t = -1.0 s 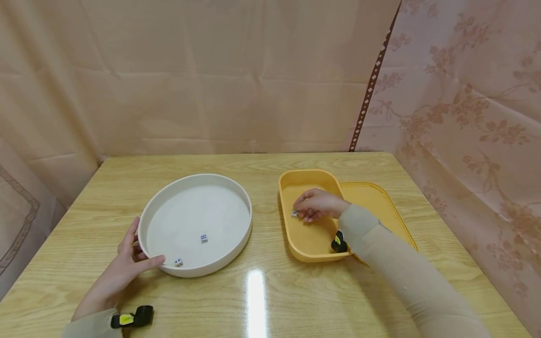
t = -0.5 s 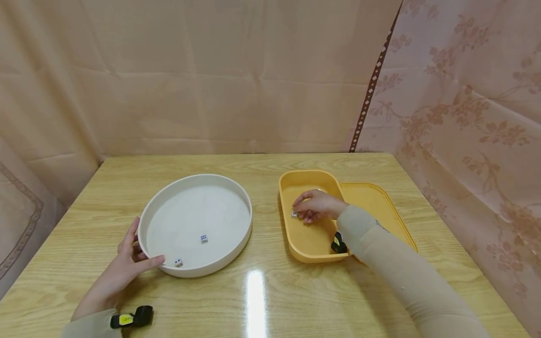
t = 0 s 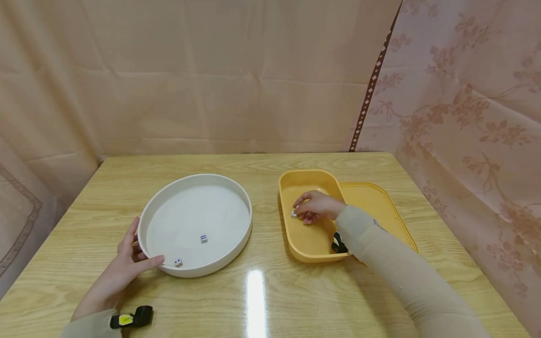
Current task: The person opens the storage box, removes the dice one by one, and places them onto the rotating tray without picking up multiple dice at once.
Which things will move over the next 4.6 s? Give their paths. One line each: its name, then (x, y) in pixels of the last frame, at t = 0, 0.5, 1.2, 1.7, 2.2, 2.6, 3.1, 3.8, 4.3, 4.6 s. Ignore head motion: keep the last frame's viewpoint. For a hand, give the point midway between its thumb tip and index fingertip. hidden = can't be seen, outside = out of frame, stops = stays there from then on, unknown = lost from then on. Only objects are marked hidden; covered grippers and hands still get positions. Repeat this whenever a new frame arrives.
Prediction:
small white die: hidden (297, 207) (296, 200) (295, 194) (290, 186) (281, 181) (265, 179) (236, 187) (222, 202) (217, 210)
right hand: (294, 210) (295, 211) (295, 204) (294, 198) (288, 188) (279, 183) (261, 181) (232, 191) (217, 206) (214, 213)

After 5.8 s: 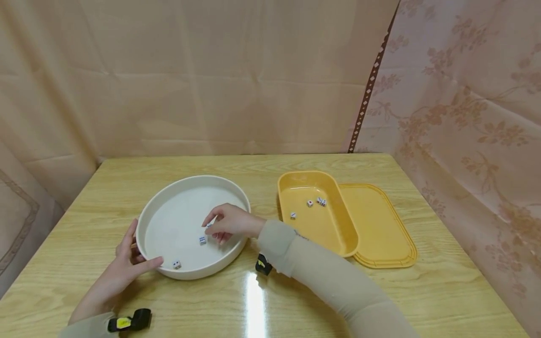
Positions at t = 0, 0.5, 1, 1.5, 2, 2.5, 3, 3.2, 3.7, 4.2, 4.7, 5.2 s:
right hand: (205, 231) (204, 235) (203, 233) (204, 222) (209, 211) (235, 203) (267, 192) (275, 190) (289, 189) (292, 187) (295, 187) (293, 196)

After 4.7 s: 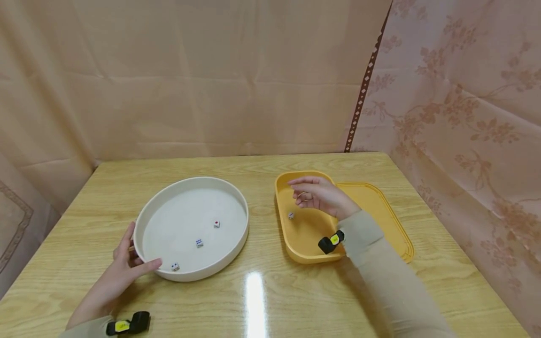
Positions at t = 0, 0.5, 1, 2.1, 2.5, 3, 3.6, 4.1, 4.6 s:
small white die: (291, 215) (291, 215) (291, 215) (288, 218) (289, 219) (288, 219) (286, 219) (283, 211) (284, 200)
right hand: (292, 187) (290, 196) (287, 207) (287, 222) (288, 223) (288, 223) (286, 223) (283, 213) (283, 203)

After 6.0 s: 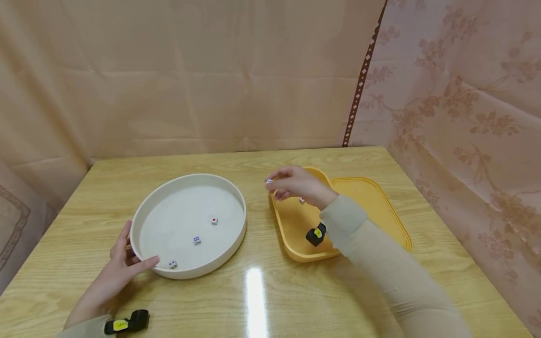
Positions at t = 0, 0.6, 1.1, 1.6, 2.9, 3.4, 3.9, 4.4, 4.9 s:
small white die: (269, 182) (245, 191) (222, 205) (214, 215) (197, 214) (187, 217) (186, 218) (185, 225) (185, 225)
right hand: (267, 184) (241, 195) (219, 209) (211, 219) (195, 218) (185, 221) (184, 223) (184, 224) (188, 208)

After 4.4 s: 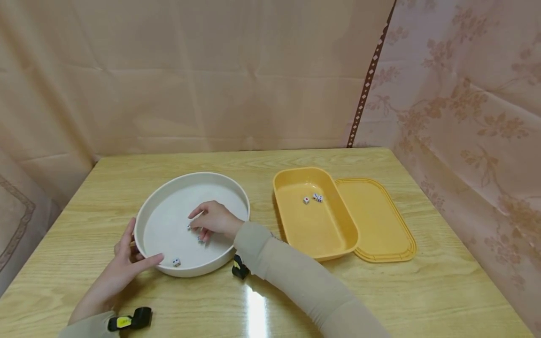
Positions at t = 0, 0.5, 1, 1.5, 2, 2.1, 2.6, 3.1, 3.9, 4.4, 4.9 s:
right hand: (189, 224) (193, 209) (199, 199) (218, 184) (249, 169) (255, 168) (280, 171) (295, 184) (298, 197) stops

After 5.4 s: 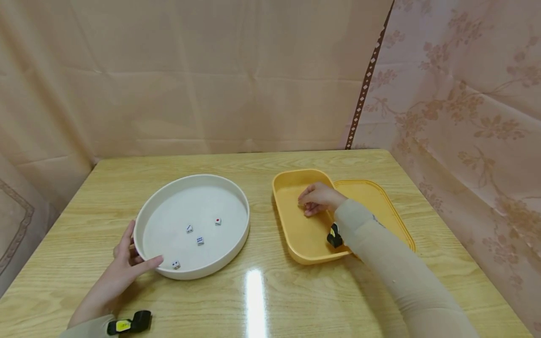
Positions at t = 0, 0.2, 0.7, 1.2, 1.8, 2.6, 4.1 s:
small white die: hidden hidden hidden (300, 200) (298, 200) (292, 184) (241, 182)
right hand: (300, 202) (301, 201) (302, 202) (299, 204) (297, 205) (292, 188) (241, 186)

